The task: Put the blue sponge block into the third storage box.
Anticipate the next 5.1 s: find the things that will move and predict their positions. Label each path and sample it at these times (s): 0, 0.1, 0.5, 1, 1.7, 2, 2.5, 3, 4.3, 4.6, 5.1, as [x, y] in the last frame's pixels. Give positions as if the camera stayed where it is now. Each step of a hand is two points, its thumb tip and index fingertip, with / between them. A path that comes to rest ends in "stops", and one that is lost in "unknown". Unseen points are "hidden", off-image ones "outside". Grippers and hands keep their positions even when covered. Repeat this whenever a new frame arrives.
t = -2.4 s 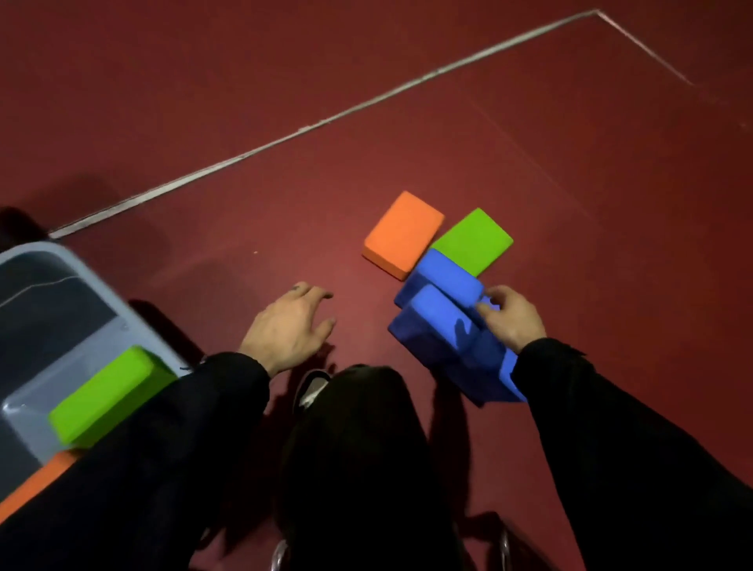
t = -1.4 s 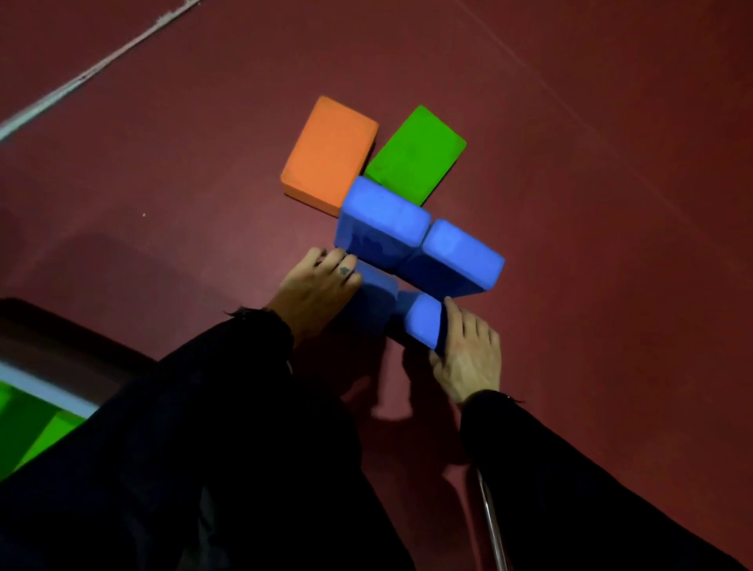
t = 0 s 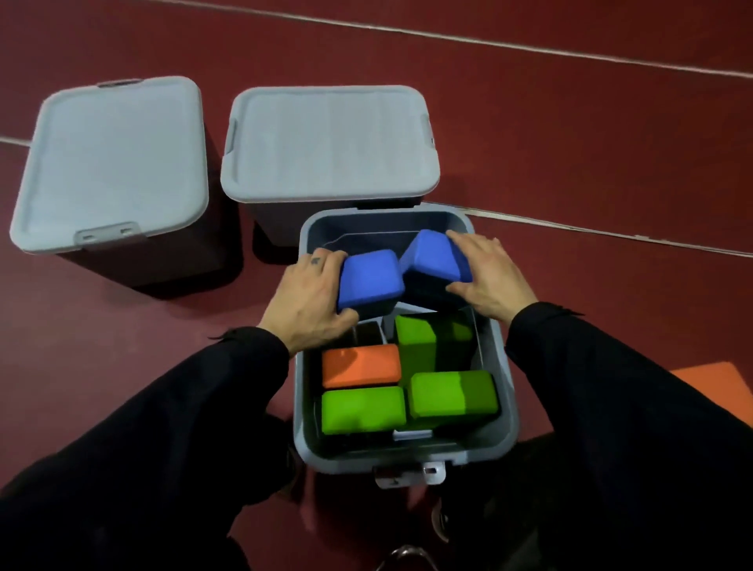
blue sponge block: [367, 285] [366, 293] [364, 326] [363, 333] stops
blue sponge block: [433, 266] [429, 271] [422, 314] [422, 323] [430, 321] stops
blue sponge block: [737, 467] [737, 467] [737, 467] [737, 467] [737, 467] [737, 467] [737, 467] [737, 467] [404, 250] [355, 254] [369, 284]
blue sponge block: hidden hidden hidden hidden hidden hidden outside outside [549, 277] [451, 250] [448, 261]
left hand: [350, 309]/[340, 261] [353, 316]/[343, 274] [349, 350]/[356, 300] [379, 347]/[362, 310] [431, 322]/[417, 314] [585, 336]/[570, 319] [733, 465]/[726, 445] [721, 478]/[728, 462] [408, 299]/[397, 215] [353, 285]/[338, 217] [367, 308]/[363, 253]
right hand: [448, 288]/[452, 231] [445, 293]/[439, 240] [428, 335]/[418, 290] [402, 341]/[419, 299] [466, 311]/[461, 304] [661, 362]/[647, 354] outside [747, 541]/outside [581, 281]/[601, 259] [450, 244]/[464, 221] [403, 280]/[397, 240]

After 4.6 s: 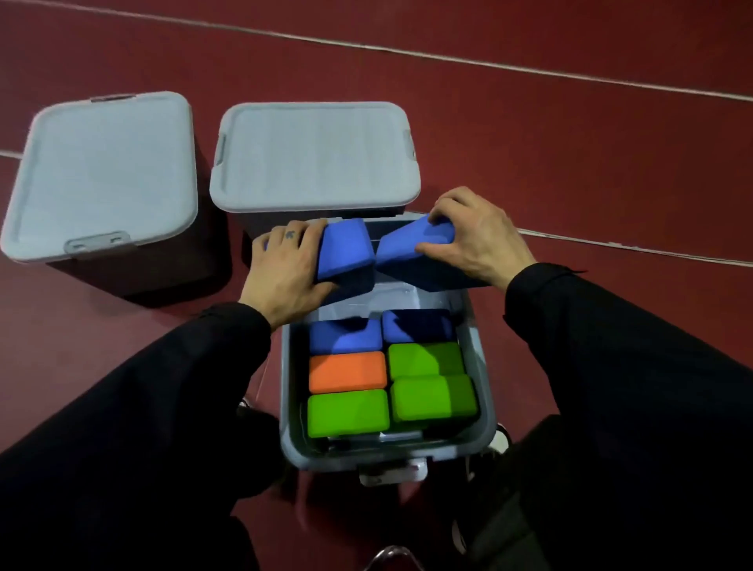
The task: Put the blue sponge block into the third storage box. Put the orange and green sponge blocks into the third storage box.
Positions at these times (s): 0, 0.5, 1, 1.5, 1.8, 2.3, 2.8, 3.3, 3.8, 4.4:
blue sponge block: [337, 259] [350, 284] [346, 302] stops
blue sponge block: [426, 254] [426, 265] [410, 289] [408, 297] [403, 290] stops
orange sponge block: [669, 387] [669, 387] [669, 387] [669, 387] [669, 387] [669, 387] [669, 387] [669, 387] [676, 395] [637, 354]
green sponge block: [734, 457] [734, 457] [734, 457] [734, 457] [734, 457] [734, 457] [734, 457] [744, 470] [749, 495] [683, 451]
left hand: [334, 287]/[319, 224] [350, 311]/[346, 259] [352, 319]/[344, 282] [363, 318]/[348, 289] [344, 327]/[337, 319] [526, 344]/[521, 330] [683, 429]/[674, 412] [636, 388]/[616, 356] [660, 393]/[619, 400] [636, 359]/[604, 326]
right hand: [422, 248]/[436, 226] [383, 284]/[378, 245] [374, 293]/[374, 259] [380, 308]/[390, 277] [433, 292]/[431, 295] [629, 351]/[626, 356] outside [733, 466]/[717, 480] [703, 471]/[692, 492] [692, 472]/[679, 466]

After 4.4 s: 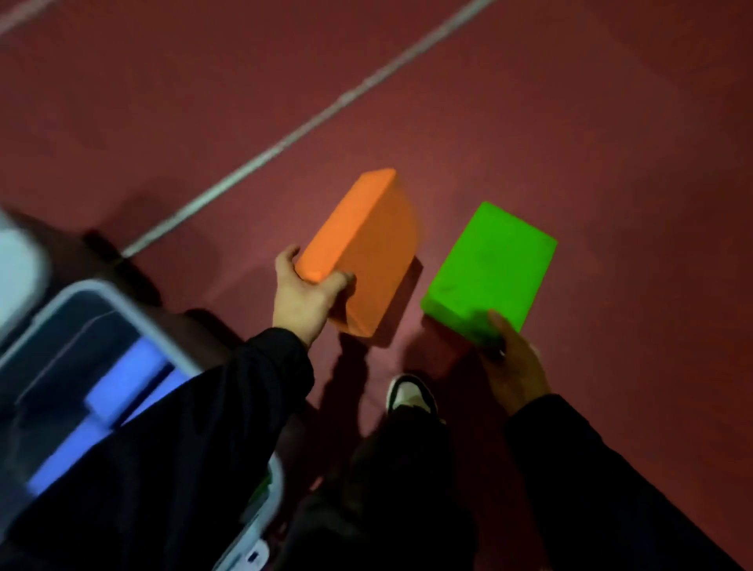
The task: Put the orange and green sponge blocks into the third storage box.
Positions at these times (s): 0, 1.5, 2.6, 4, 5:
orange sponge block: [360, 251] outside [34, 440] stops
green sponge block: [489, 273] outside [96, 355] stops
left hand: [348, 273]/[305, 256] outside [55, 430]/[13, 405] [167, 522]/[164, 485] [161, 515]/[134, 482]
right hand: [485, 315]/[477, 314] outside [66, 413]/[30, 375] [181, 500]/[187, 492] [171, 504]/[151, 459]

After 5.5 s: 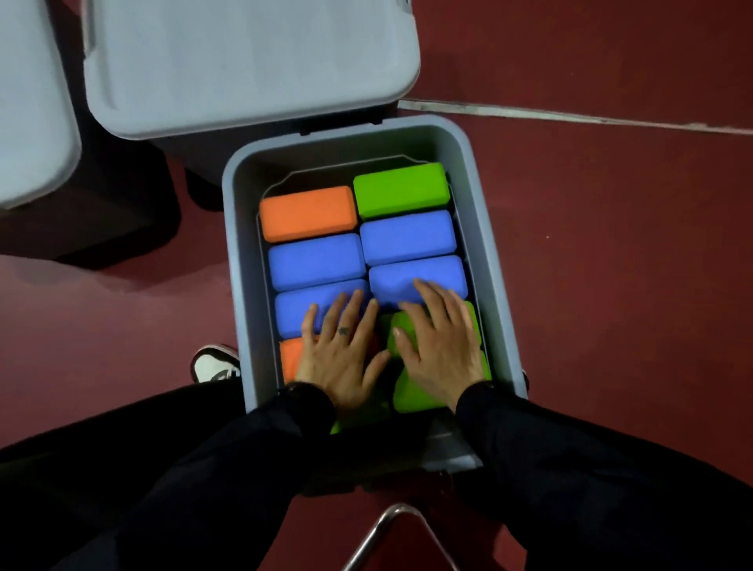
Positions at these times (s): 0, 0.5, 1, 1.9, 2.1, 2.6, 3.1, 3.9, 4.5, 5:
left hand: [382, 351]/[369, 307] [347, 250]/[321, 206] [344, 270]/[320, 233] [365, 361]/[341, 299] [371, 373]/[384, 331] [382, 365]/[383, 326] [368, 309]/[349, 260] [355, 260]/[327, 220] [340, 258]/[320, 220] [358, 437]/[363, 362]
right hand: [399, 327]/[406, 301] [368, 230]/[387, 189] [367, 246]/[386, 202] [387, 333]/[396, 300] [406, 330]/[415, 337] [410, 305]/[420, 315] [372, 299]/[388, 251] [367, 249]/[387, 207] [382, 248]/[390, 219] [388, 383]/[381, 342]

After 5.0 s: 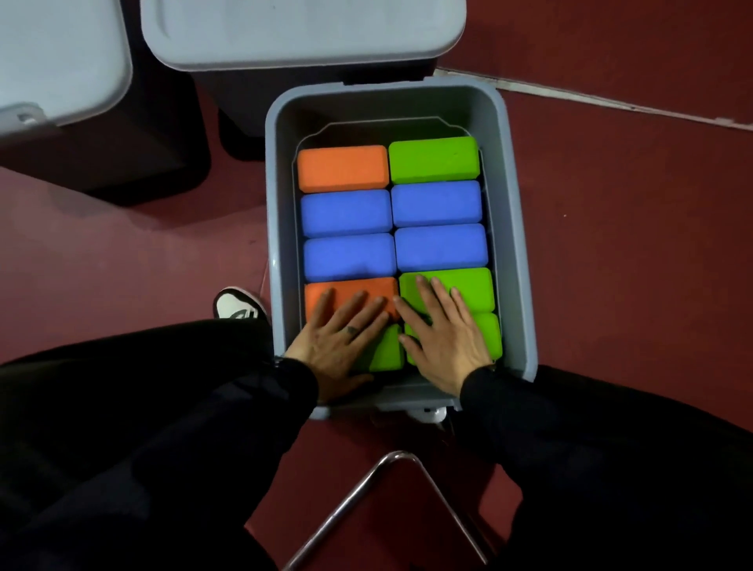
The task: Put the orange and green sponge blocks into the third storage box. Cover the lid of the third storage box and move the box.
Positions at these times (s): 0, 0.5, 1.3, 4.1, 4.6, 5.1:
white box lid: hidden hidden hidden hidden [235, 372] [397, 279]
left hand: [370, 380]/[381, 310] [375, 374]/[383, 311] outside unknown
right hand: [404, 331]/[401, 293] [403, 322]/[402, 304] outside/[21, 536] unknown

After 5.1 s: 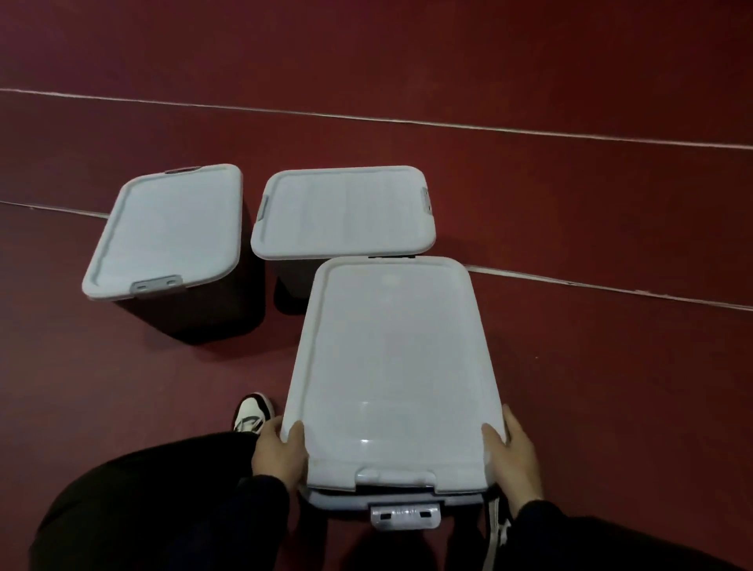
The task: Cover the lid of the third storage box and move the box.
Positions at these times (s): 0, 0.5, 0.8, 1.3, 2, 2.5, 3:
gray storage box: [398, 499] [399, 404] [384, 423] [367, 413] [390, 413] [367, 411] [367, 411]
white box lid: [393, 372] [395, 385] [384, 404] [372, 399] [392, 399] [364, 397] [372, 398]
left hand: [304, 424]/[300, 425] [305, 469]/[300, 465] [340, 532]/[339, 528] [462, 513]/[466, 533] [262, 401]/[254, 380] [248, 390]/[246, 393] [256, 401]/[242, 379]
right hand: [484, 429]/[495, 405] [479, 451]/[474, 480] [500, 417]/[510, 442] [486, 439]/[498, 415] [491, 434]/[518, 421] [480, 421]/[505, 438] [489, 445]/[514, 425]

